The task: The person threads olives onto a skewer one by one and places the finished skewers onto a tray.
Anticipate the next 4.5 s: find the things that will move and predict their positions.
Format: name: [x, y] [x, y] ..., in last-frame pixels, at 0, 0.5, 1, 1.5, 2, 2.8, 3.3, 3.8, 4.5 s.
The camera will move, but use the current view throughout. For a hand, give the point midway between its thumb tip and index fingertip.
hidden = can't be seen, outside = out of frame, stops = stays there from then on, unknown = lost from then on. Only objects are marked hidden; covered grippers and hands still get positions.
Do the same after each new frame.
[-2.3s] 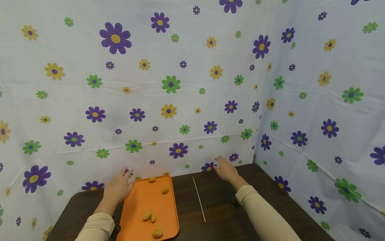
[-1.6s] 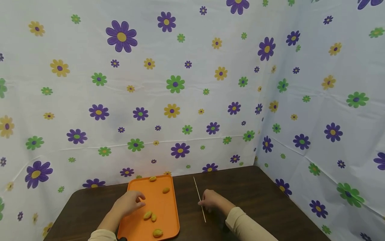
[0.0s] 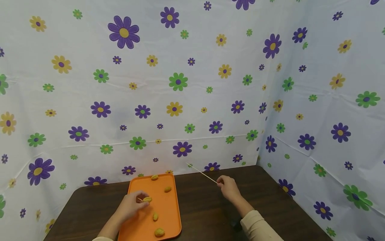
thin wooden skewer: [205, 175] [203, 173] [195, 180] [190, 180] [185, 179] stops
green olive: [147, 199] [151, 191] [154, 189] [154, 186] [157, 183] [160, 181] stops
left hand: [147, 203] [152, 194] [155, 191] [155, 188] [158, 186] [161, 184] [162, 183] stops
right hand: [218, 185] [220, 178] [215, 181] [211, 180] [207, 179] stops

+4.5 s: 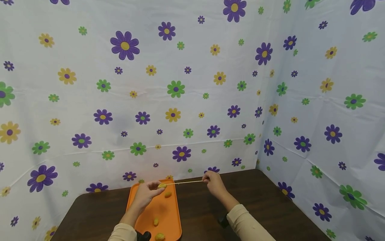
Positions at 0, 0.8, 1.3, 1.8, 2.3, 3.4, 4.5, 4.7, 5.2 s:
thin wooden skewer: [184, 182] [181, 183] [179, 182] [179, 183] [177, 182] [175, 180] [171, 180] [171, 180] [168, 181]
left hand: [162, 189] [160, 186] [159, 185] [161, 187] [161, 186] [159, 181] [160, 182] stops
right hand: [204, 183] [201, 185] [200, 184] [199, 184] [197, 185] [194, 185] [192, 185] stops

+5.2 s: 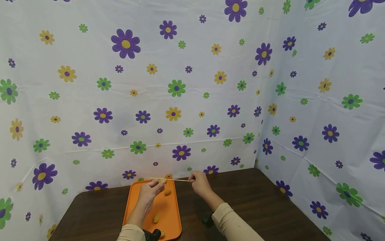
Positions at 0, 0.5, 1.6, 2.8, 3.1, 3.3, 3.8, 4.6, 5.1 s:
thin wooden skewer: [168, 179] [168, 179] [165, 176] [164, 178] stops
right hand: [191, 183] [190, 184] [180, 184] [182, 187] [182, 186] stops

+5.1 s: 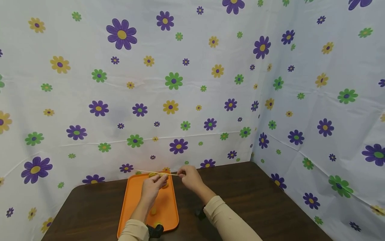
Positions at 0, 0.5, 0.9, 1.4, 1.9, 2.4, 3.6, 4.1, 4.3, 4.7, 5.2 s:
thin wooden skewer: [158, 173] [157, 173] [161, 171] [172, 168] [180, 169] [181, 172] [183, 183] [182, 183] [181, 184] [180, 185] [177, 183]
green olive: [164, 175] [166, 176] [170, 175] [180, 172] [188, 172] [189, 176] [193, 184] [192, 185] [191, 186] [189, 187] [186, 186]
green olive: [165, 186] [165, 186] [165, 186] [165, 186] [167, 184] [168, 185] [159, 183] stops
left hand: [165, 176] [167, 177] [164, 180] [158, 184] [164, 185] [166, 188] [158, 187] stops
right hand: [179, 177] [177, 178] [180, 176] [190, 174] [197, 175] [198, 178] [203, 184] [203, 185] [202, 185] [200, 187] [197, 187]

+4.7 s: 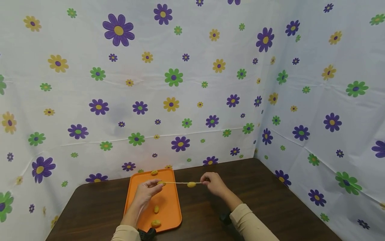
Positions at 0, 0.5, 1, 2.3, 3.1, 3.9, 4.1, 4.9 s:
thin wooden skewer: [182, 183] [179, 182] [179, 181] [172, 182] [170, 181] [176, 180] [177, 179] [178, 182]
green olive: [191, 185] [188, 184] [188, 184] [182, 185] [180, 185] [185, 184] [186, 184] [188, 186]
green olive: [161, 183] [160, 181] [162, 181] [169, 184] [170, 183] [176, 181] [177, 181] [178, 183]
left hand: [160, 184] [159, 182] [161, 182] [167, 185] [167, 187] [156, 209] [157, 210] [147, 209]
right hand: [202, 185] [199, 185] [199, 184] [193, 186] [191, 187] [196, 186] [197, 186] [198, 188]

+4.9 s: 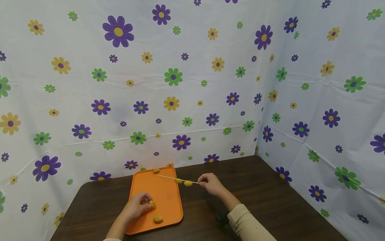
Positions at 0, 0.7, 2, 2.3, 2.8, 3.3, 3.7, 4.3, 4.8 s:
thin wooden skewer: [179, 179] [180, 180] [179, 184] [179, 184] [178, 183] [177, 183] [174, 183] [172, 183] [180, 182]
green olive: [179, 181] [180, 182] [179, 186] [178, 186] [176, 184] [176, 185] [173, 185] [171, 185] [180, 183]
green olive: [152, 204] [154, 184] [156, 184] [157, 184] [157, 181] [159, 182] [161, 184] [162, 184] [170, 182]
left hand: [149, 205] [152, 186] [155, 186] [156, 186] [156, 181] [159, 183] [161, 184] [161, 186] [156, 211]

